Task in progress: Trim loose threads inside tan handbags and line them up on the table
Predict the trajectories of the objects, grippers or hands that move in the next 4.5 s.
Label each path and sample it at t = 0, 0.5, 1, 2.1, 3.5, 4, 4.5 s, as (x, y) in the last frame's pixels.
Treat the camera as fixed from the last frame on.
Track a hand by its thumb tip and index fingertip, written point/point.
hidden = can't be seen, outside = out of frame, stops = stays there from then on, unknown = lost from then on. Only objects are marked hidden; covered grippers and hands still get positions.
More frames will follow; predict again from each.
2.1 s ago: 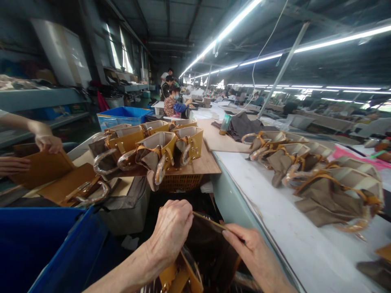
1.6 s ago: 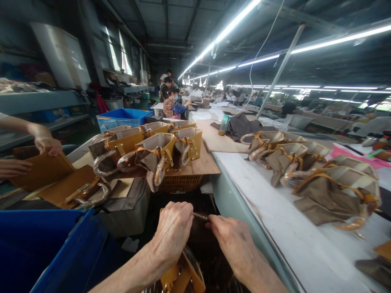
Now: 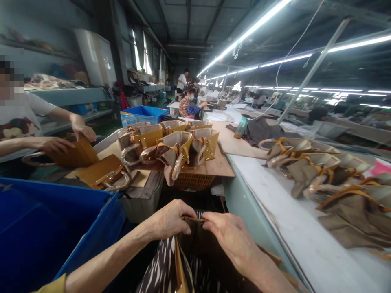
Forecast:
tan handbag with brown lining: (208, 259) (212, 258) (214, 255) (208, 258) (208, 268) (197, 254) (199, 255)
left hand: (188, 233)/(197, 232) (196, 252)/(198, 231) (198, 217)/(193, 230) (186, 239)/(201, 223) (196, 248)/(202, 231) (190, 226)/(194, 223) (194, 218)/(197, 223)
right hand: (207, 223)/(203, 229) (204, 219)/(200, 225) (207, 218)/(204, 224) (208, 215)/(212, 226) (204, 226)/(194, 230) (208, 213)/(207, 220) (207, 212)/(206, 220)

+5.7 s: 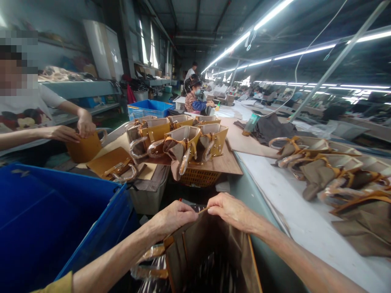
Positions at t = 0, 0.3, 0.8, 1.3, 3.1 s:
tan handbag with brown lining: (208, 254) (210, 253) (208, 253) (207, 254) (203, 264)
left hand: (200, 216)/(195, 228) (199, 217)/(189, 223) (196, 216)/(190, 223) (196, 216)/(186, 222) (178, 225)/(176, 237)
right hand: (212, 210)/(211, 218) (210, 209)/(221, 219) (207, 210)/(218, 216) (205, 208)/(215, 219) (189, 226)/(193, 234)

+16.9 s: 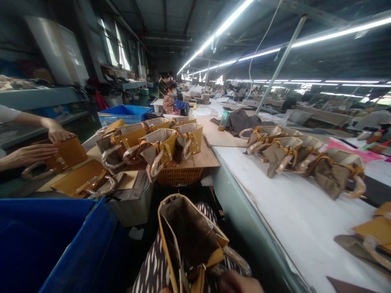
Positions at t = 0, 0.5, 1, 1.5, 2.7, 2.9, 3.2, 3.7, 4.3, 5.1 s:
tan handbag with brown lining: hidden (186, 239) (187, 236) (190, 262) (208, 257) (209, 259) (210, 260) (210, 259) (209, 259) (208, 256)

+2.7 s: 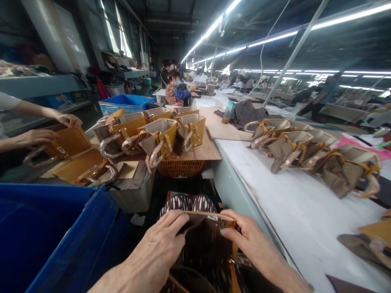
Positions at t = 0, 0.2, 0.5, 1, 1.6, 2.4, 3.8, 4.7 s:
left hand: (181, 259)/(190, 255) (191, 254)/(205, 225) (192, 232)/(203, 226) (186, 225)/(199, 207) (181, 242)/(200, 214) (200, 242)/(207, 240) (201, 225)/(197, 239) (184, 214)/(186, 221)
right hand: (224, 230)/(218, 226) (225, 234)/(216, 226) (225, 234)/(218, 228) (226, 232)/(221, 228) (228, 230)/(225, 232) (225, 228)/(222, 230) (214, 224)/(213, 236) (215, 220)/(216, 232)

